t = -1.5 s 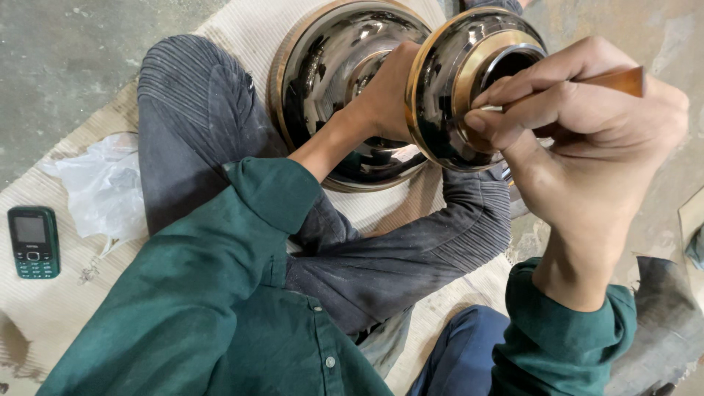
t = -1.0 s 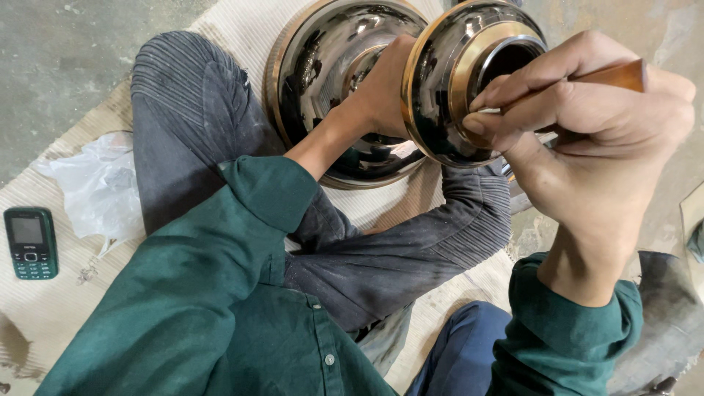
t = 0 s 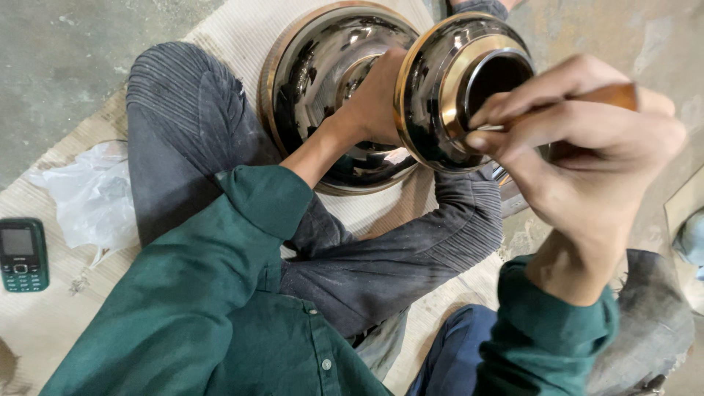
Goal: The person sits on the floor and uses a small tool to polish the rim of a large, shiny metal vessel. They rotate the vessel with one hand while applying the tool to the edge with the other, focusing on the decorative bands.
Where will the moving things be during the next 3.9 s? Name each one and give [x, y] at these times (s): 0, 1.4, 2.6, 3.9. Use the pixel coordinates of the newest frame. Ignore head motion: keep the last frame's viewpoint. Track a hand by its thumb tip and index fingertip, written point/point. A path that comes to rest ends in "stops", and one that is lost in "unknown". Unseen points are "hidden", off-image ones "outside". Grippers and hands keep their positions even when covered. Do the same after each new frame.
shiny dark metal vase with gold bands: [354, 79] [388, 153] [372, 98] [369, 97]
small orange-handled tool: [572, 103] [584, 230] [558, 119] [551, 120]
left hand: [443, 136]/[429, 92] [440, 142]/[442, 113] [456, 159]/[472, 104] [463, 165]/[476, 95]
right hand: [495, 126]/[508, 142] [520, 219]/[557, 207] [478, 115]/[493, 106] [481, 115]/[489, 114]

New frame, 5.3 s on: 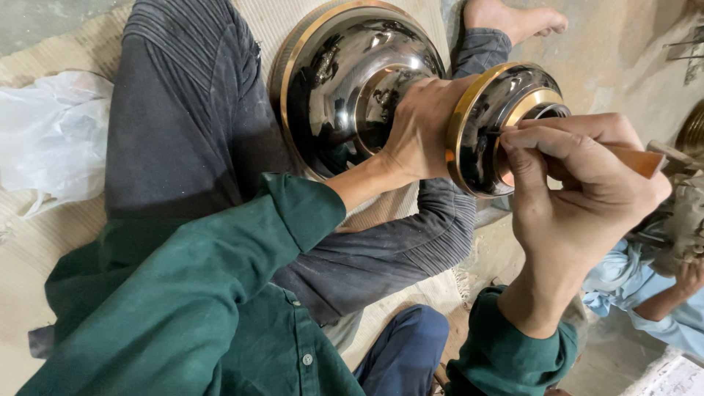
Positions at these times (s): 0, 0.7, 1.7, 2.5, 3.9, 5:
shiny dark metal vase with gold bands: [383, 105] [380, 105] [381, 101] [383, 97] [384, 85] [384, 78]
left hand: [498, 168]/[479, 76] [498, 161]/[480, 84] [503, 165]/[487, 100] [494, 161]/[483, 111] [473, 172]/[488, 110] [461, 164]/[486, 116]
right hand: [512, 138]/[517, 138] [516, 139]/[513, 140] [510, 145]/[515, 144] [516, 148]/[520, 140] stops

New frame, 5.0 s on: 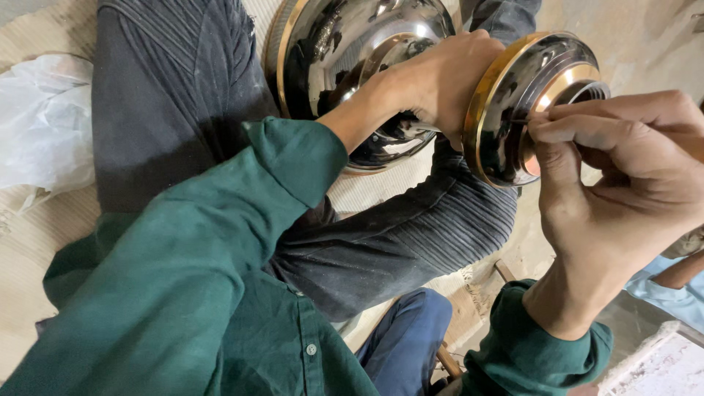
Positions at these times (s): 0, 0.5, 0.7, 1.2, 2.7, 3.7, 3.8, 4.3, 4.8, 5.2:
shiny dark metal vase with gold bands: [391, 55] [394, 72] [393, 70] [391, 54] [393, 72] [394, 52] [392, 54] [394, 69] [392, 54] [395, 70]
left hand: [473, 148]/[502, 95] [497, 144]/[506, 85] [496, 143]/[511, 81] [474, 144]/[496, 99] [496, 144]/[518, 69] [471, 145]/[499, 95] [478, 152]/[507, 91] [488, 143]/[500, 87] [468, 141]/[490, 96] [503, 135]/[517, 63]

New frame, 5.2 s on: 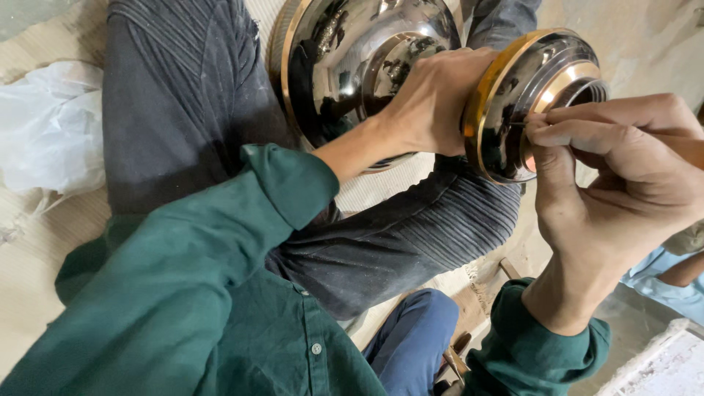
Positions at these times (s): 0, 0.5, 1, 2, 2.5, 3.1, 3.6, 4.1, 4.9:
shiny dark metal vase with gold bands: [393, 70] [391, 66] [389, 55] [389, 58] [389, 65] [387, 59] [387, 57] [389, 58] [392, 63]
left hand: [501, 132]/[512, 61] [497, 133]/[499, 78] [480, 141]/[499, 84] [494, 138]/[498, 75] [499, 126]/[512, 52] [495, 140]/[500, 77] [489, 134]/[504, 66] [493, 138]/[499, 77] [499, 125]/[511, 59]

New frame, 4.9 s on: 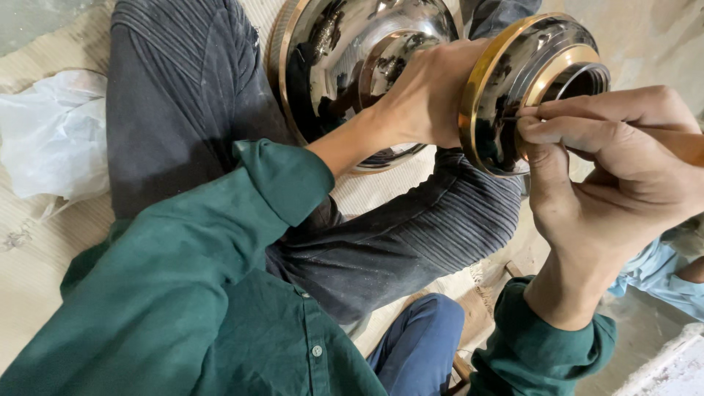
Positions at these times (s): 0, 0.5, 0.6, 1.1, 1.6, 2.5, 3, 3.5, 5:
shiny dark metal vase with gold bands: [388, 66] [387, 61] [386, 58] [388, 53] [388, 62] [389, 60] [390, 60] [389, 50] [545, 139]
small orange-handled tool: [611, 132] [611, 136] [612, 135] [612, 129] [610, 134] [615, 135] [614, 138] [613, 133] [504, 279]
left hand: [496, 126]/[506, 59] [496, 136]/[500, 76] [495, 143]/[500, 76] [481, 141]/[510, 76] [497, 134]/[502, 74] [487, 139]/[510, 62] [498, 138]/[500, 77] [475, 141]/[495, 88] [624, 169]/outside
right hand: [535, 136]/[534, 130] [531, 135]/[532, 131] [531, 135]/[533, 133] [529, 130]/[534, 131] [530, 134]/[533, 137] [534, 139]/[539, 142] [535, 143]/[543, 147] [535, 142]/[543, 148] [461, 274]/[472, 279]

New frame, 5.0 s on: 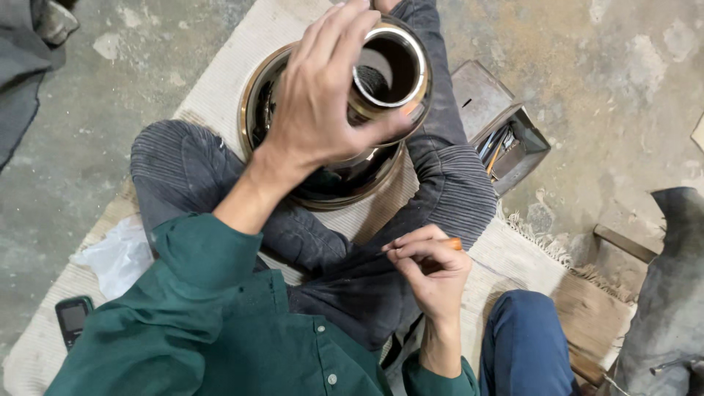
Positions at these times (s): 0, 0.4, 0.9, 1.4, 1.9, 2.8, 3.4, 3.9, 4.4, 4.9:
shiny dark metal vase with gold bands: [354, 119] [346, 132] [327, 126] [335, 128] [330, 127] [362, 170] [346, 172] [328, 164] stops
small orange-handled tool: [429, 246] [426, 246] [418, 248] [480, 122] [437, 112] [513, 282] [468, 271] [501, 268] [508, 282] [506, 291]
left hand: [417, 119]/[373, 11] [338, 130]/[308, 49] [279, 181]/[269, 149] [263, 183]/[256, 156] [265, 179]/[256, 150] [251, 146]/[243, 153] [236, 164]/[221, 141] [238, 171]/[226, 153] [227, 183]/[216, 164] [233, 184]/[223, 172]
right hand: [394, 254]/[398, 253] [392, 253]/[396, 250] [385, 254]/[390, 248] [423, 114]/[441, 96] [387, 118]/[394, 114] [491, 258]/[493, 258] [451, 261]/[452, 259] [479, 256]/[505, 244] [487, 266]/[500, 263] [486, 273]/[498, 276]

